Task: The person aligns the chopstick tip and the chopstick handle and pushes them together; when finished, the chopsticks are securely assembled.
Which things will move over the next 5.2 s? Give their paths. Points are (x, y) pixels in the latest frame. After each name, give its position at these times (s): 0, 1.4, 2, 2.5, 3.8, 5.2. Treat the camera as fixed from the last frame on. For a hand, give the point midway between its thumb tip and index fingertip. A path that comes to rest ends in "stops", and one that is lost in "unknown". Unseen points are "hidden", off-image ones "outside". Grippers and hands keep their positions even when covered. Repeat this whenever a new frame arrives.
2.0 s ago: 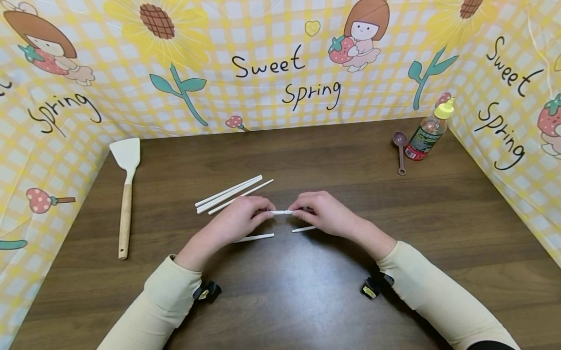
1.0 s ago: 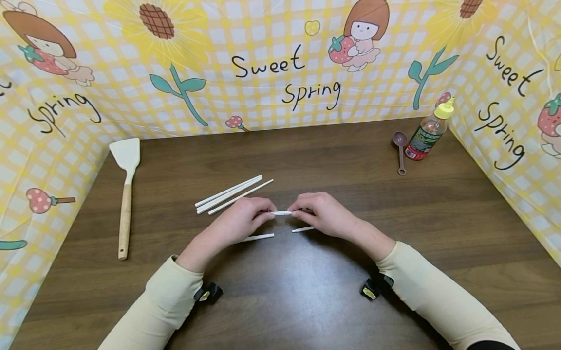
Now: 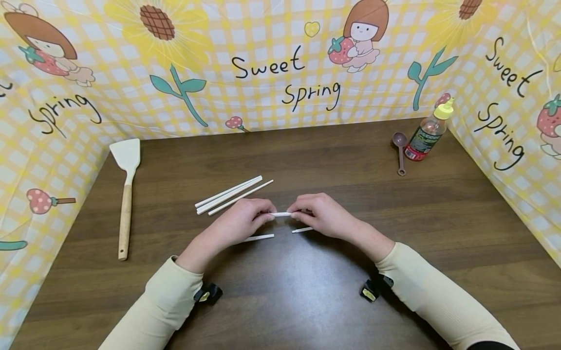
white assembled chopstick: (280, 214) (275, 208) (256, 197) (246, 195) stops
left hand: (266, 216) (257, 209) (238, 201) (227, 200) (256, 220) (255, 237)
right hand: (280, 215) (285, 201) (284, 202) (284, 204) (284, 217) (289, 230)

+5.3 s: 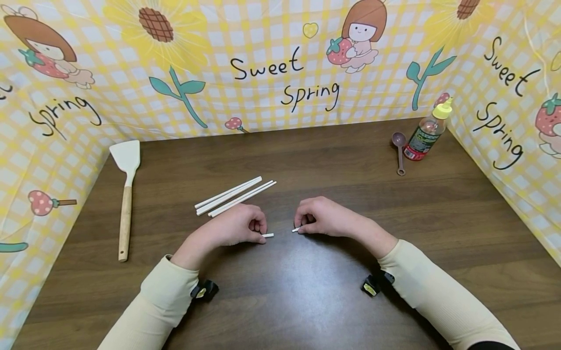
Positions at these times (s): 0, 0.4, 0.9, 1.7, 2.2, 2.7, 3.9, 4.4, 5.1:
white chopstick handle: (265, 236) (268, 233) (268, 217) (268, 210) (268, 210) (270, 211) (273, 213) stops
white chopstick tip: (298, 229) (295, 225) (294, 213) stops
left hand: (254, 238) (257, 233) (260, 218) (260, 211) (262, 211) (263, 212) (266, 214) stops
right hand: (289, 230) (287, 224) (283, 213) (282, 211) (281, 211) stops

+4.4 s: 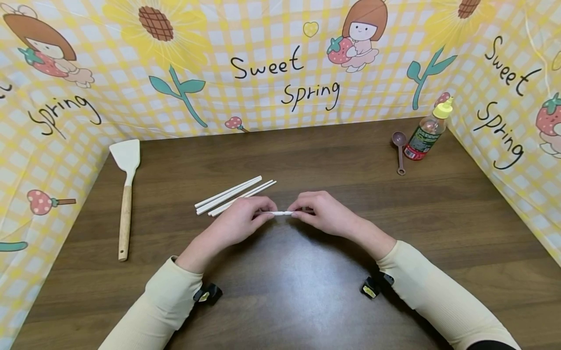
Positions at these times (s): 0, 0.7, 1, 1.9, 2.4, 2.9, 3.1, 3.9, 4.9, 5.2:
white chopstick tip: (290, 213) (290, 214) (290, 214) (290, 215) (289, 215) (289, 216) (289, 216) (289, 216) (291, 211) (296, 199)
right hand: (281, 215) (281, 215) (281, 215) (280, 216) (280, 216) (281, 216) (281, 216) (281, 216) (280, 210) (285, 199)

